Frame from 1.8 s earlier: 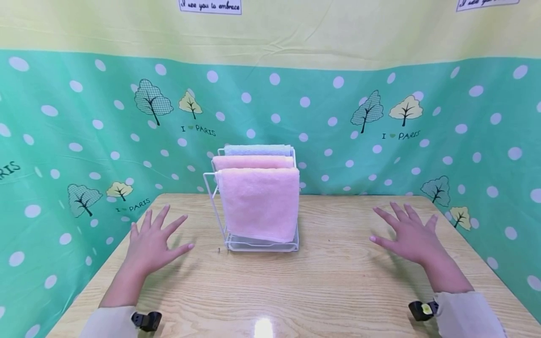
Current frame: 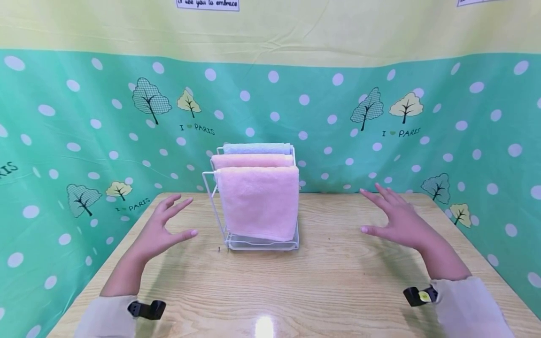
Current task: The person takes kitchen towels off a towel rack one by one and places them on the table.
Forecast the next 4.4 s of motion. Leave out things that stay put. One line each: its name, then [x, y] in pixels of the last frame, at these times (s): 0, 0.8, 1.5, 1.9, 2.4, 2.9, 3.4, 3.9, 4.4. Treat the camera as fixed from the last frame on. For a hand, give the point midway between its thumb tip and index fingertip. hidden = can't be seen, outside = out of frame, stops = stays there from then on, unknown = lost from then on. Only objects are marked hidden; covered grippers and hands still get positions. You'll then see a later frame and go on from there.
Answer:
left hand: [188, 216] [187, 210] [191, 204] [192, 200] [193, 195] [193, 190] [194, 187] [197, 183] [199, 178]
right hand: [361, 211] [356, 212] [352, 211] [350, 209] [346, 206] [346, 201] [342, 196] [332, 194] [326, 191]

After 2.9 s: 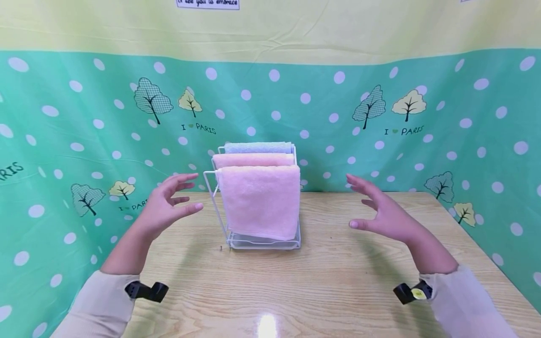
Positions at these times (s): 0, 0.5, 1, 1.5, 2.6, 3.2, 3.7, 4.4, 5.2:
left hand: [195, 190] [196, 187] [198, 182] [200, 178] [206, 175] stops
right hand: [347, 200] [343, 196] [333, 193] [327, 190] [309, 188] [295, 177] [283, 170] [272, 168] [261, 171]

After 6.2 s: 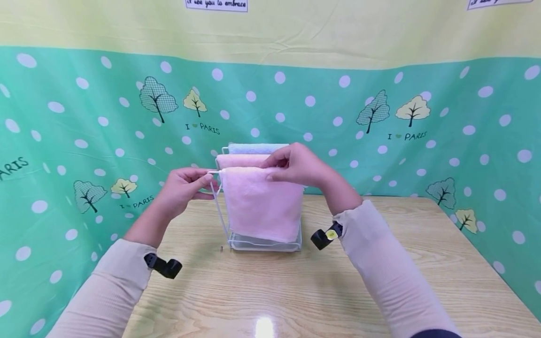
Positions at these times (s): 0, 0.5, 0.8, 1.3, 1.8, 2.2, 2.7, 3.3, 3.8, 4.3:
pink kitchen towel: [263, 203] [265, 199] [267, 195] [273, 190] [283, 186] [287, 185] [288, 182] [293, 172] [297, 165] [303, 159]
right hand: [261, 174] [263, 167] [266, 161] [272, 155] [285, 149] [293, 147] [300, 142] [312, 127] [320, 121] [327, 115]

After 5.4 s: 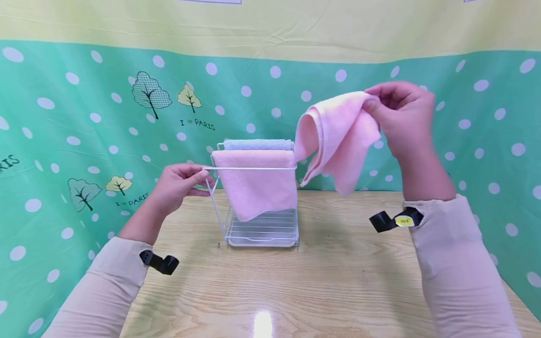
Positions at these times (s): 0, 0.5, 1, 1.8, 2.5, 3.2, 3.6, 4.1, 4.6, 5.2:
pink kitchen towel: [338, 139] [351, 148] [356, 160] [350, 183] [338, 200] [333, 209] [341, 214] [352, 222] [353, 227] [346, 229]
right hand: [363, 92] [381, 101] [380, 119] [369, 147] [352, 168] [352, 178] [363, 185] [381, 197] [382, 213] [374, 229]

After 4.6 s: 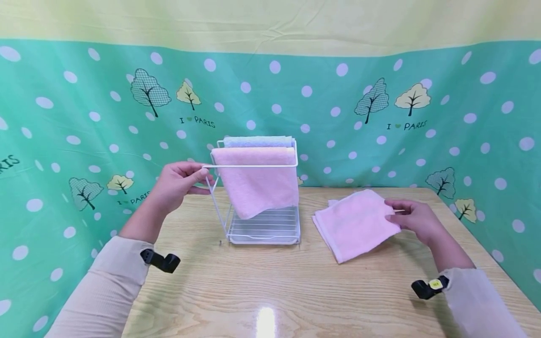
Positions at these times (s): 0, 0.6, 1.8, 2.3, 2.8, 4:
pink kitchen towel: [355, 224] [348, 227] [332, 215] stops
right hand: [385, 210] [377, 227] [356, 216] [359, 214] [367, 209] [351, 197]

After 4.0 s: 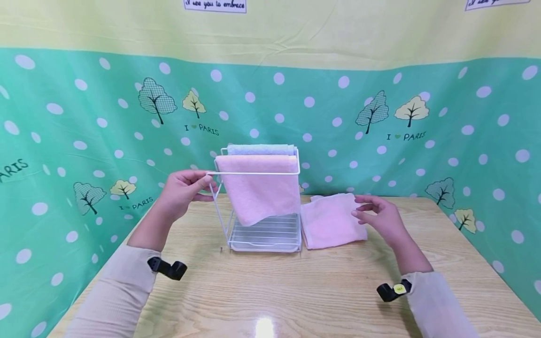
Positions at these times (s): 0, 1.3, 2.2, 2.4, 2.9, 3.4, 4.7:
right hand: [352, 205] [338, 194] [321, 174] [315, 169] [301, 159] [294, 153] [270, 151]

